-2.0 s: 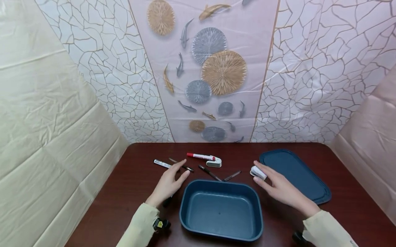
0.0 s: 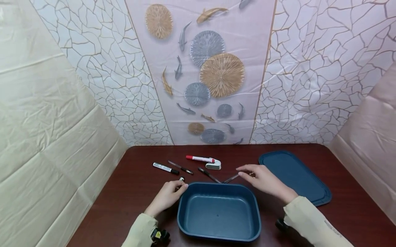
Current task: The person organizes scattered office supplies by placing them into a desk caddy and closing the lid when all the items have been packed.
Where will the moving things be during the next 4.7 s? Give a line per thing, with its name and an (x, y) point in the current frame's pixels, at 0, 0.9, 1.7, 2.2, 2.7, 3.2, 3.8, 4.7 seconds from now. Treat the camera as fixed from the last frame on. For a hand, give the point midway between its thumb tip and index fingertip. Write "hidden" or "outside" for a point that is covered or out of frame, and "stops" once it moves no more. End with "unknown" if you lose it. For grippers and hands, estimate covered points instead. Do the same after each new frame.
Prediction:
black gel pen with clear barrel: (230, 179) (230, 179) (227, 181) (227, 181) (228, 180) (228, 180) (227, 175) (235, 149)
left hand: (193, 186) (193, 187) (193, 183) (196, 193) (195, 198) stops
right hand: (240, 172) (230, 172) (228, 180) (228, 180) (230, 179) (234, 176) (235, 173) (243, 150)

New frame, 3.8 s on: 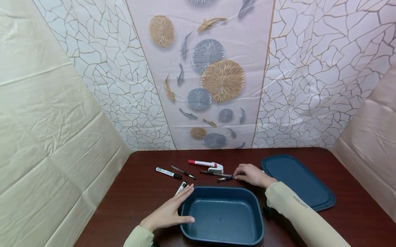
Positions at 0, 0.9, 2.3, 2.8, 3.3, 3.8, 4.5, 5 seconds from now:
black gel pen with clear barrel: (229, 178) (237, 153) (252, 93) (238, 93) (223, 95) (218, 105) (215, 134) (210, 153)
right hand: (238, 176) (244, 154) (260, 95) (246, 96) (234, 97) (228, 108) (226, 134) (221, 151)

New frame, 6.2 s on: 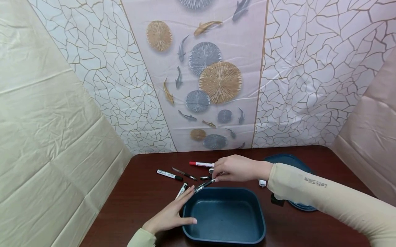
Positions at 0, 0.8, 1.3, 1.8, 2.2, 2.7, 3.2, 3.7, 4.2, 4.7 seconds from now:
black gel pen with clear barrel: (209, 183) (208, 196) (207, 202) (208, 206) (208, 209) (210, 212) stops
right hand: (218, 180) (216, 192) (214, 197) (215, 202) (215, 206) (216, 210) stops

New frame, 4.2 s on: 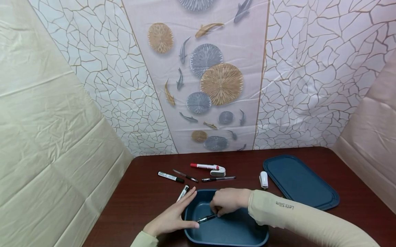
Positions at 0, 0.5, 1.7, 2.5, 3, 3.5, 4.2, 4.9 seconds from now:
right hand: (221, 214) (220, 214) (216, 162) (219, 132) (216, 116) (215, 113) (220, 130) (224, 151)

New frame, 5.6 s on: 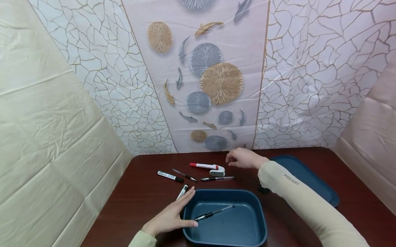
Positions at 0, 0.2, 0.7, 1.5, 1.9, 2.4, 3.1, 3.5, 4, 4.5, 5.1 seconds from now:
black gel pen with clear barrel: (217, 178) (217, 178) (217, 178) (218, 179) (219, 180) (220, 181) (221, 175) (223, 167) (227, 157) (235, 140) (238, 127)
right hand: (231, 164) (232, 167) (231, 174) (229, 179) (230, 180) (231, 180) (233, 174) (236, 168) (240, 159) (247, 146) (248, 134)

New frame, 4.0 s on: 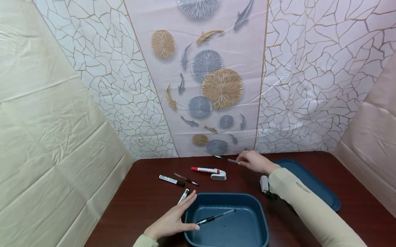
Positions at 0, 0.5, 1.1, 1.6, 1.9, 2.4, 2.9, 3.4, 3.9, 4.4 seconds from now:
black gel pen with clear barrel: (228, 160) (236, 144) (239, 131) (239, 121) (242, 117) (242, 119) (239, 121) (234, 128) (228, 135) (216, 153)
right hand: (241, 162) (248, 149) (248, 137) (248, 129) (252, 125) (252, 126) (250, 130) (246, 137) (240, 144) (230, 161)

